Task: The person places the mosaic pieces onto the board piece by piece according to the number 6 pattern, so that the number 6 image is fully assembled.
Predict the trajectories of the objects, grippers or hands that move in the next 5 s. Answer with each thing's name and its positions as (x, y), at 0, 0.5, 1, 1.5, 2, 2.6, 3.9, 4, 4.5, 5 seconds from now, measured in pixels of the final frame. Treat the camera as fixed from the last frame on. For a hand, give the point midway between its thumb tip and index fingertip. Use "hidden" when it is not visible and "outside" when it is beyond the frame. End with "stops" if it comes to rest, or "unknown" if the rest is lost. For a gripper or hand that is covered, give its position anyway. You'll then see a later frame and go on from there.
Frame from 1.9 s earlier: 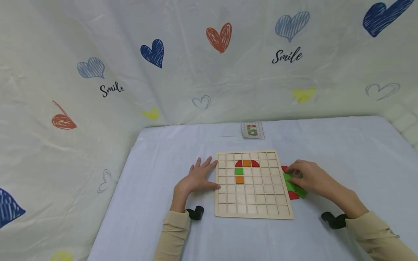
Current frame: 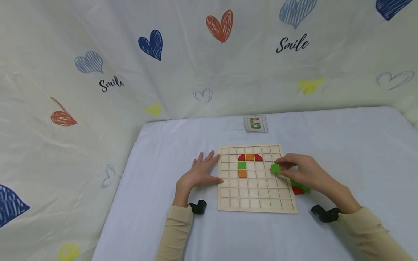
green square tile: (276, 168) (263, 169) (256, 172) (253, 172) stops
right hand: (283, 170) (270, 171) (263, 173) (259, 174) (258, 174) (259, 174) (294, 163) stops

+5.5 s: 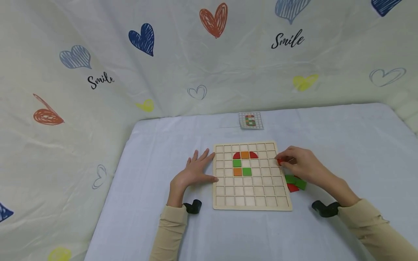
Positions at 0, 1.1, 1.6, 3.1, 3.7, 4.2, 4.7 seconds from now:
red quarter-circle tile: (280, 162) (259, 170) (256, 172) stops
right hand: (284, 163) (264, 169) (260, 170) (288, 171) (295, 182) (293, 181) (292, 179)

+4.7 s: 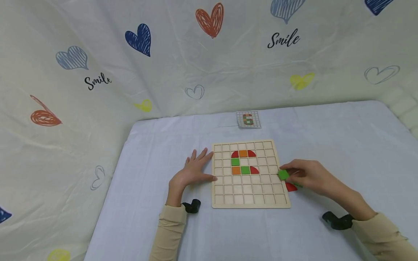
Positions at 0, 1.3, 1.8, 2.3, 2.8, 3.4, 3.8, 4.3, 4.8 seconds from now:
green square tile: (283, 175) (259, 178) stops
right hand: (289, 177) (265, 180) (261, 181) (265, 180) (281, 178) (300, 178) (307, 177) (305, 179) (304, 179)

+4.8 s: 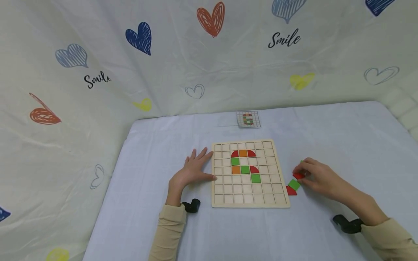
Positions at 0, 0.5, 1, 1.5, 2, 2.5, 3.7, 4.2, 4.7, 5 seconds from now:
red quarter-circle tile: (298, 175) (297, 173) (287, 176) (273, 182) (260, 187) (257, 188) stops
right hand: (304, 179) (301, 176) (291, 178) (279, 182) (267, 188) (264, 189) (291, 189) (298, 188) (300, 184) (300, 183)

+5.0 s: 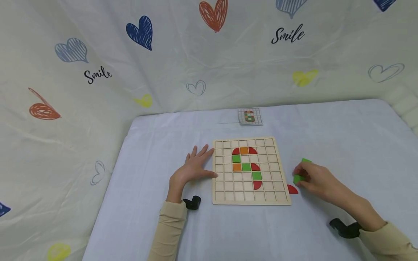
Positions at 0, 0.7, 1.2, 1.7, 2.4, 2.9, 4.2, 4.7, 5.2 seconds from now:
green square tile: (298, 179) (286, 177) (274, 179) (261, 181) (251, 184) (248, 185) stops
right hand: (301, 181) (294, 179) (282, 180) (269, 182) (258, 186) (256, 187) (290, 188) (295, 192) (296, 190)

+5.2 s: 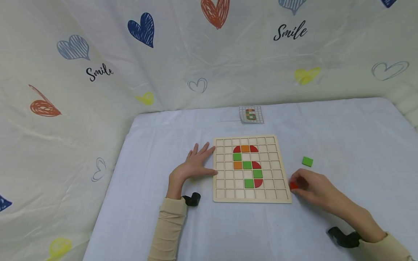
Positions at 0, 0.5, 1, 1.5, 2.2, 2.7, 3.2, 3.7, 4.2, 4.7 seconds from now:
red quarter-circle tile: (294, 186) (291, 180) (276, 178) (259, 181) (246, 183) (238, 183) stops
right hand: (297, 188) (292, 184) (277, 181) (263, 183) (248, 182) (240, 184) (242, 186) (244, 185) (261, 177) (285, 170)

